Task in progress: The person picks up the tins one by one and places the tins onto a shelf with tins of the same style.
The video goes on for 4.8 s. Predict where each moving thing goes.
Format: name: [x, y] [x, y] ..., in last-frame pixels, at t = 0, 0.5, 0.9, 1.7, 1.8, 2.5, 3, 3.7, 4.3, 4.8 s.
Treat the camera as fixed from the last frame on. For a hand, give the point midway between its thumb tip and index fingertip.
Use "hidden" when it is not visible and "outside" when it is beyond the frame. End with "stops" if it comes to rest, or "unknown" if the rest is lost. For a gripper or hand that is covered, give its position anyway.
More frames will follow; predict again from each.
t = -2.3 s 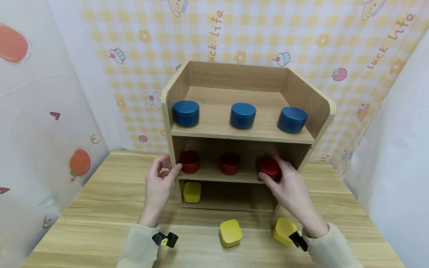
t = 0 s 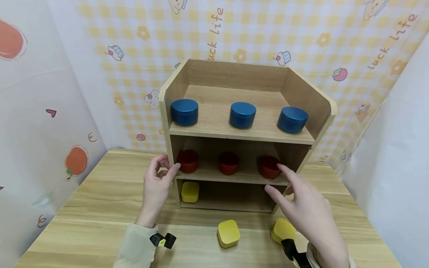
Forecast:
square yellow tin: [228, 233] [228, 233] [228, 233] [228, 233] [229, 233] [228, 231] [230, 216] [230, 198] [228, 192] [224, 193]
right hand: [268, 176] [231, 219] [221, 226] [220, 236] [222, 237] [222, 235] [224, 219] [225, 199] [224, 194] [221, 193]

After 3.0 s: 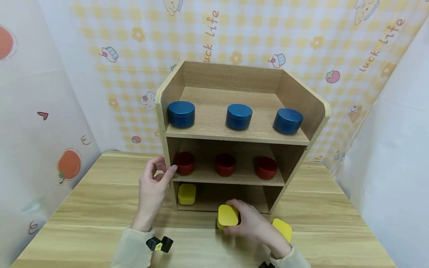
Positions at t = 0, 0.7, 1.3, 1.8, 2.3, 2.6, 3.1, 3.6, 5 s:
square yellow tin: [227, 217] [227, 200] [224, 193] stops
right hand: [221, 220] [222, 201] [221, 195] [218, 195] [218, 196] [220, 194] [223, 194] [223, 194] [272, 230]

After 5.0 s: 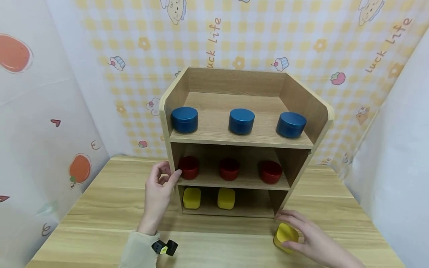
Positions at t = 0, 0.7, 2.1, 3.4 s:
square yellow tin: [286, 237] [286, 237] [268, 230] [259, 202]
right hand: [277, 233] [287, 240] [269, 233] [262, 203]

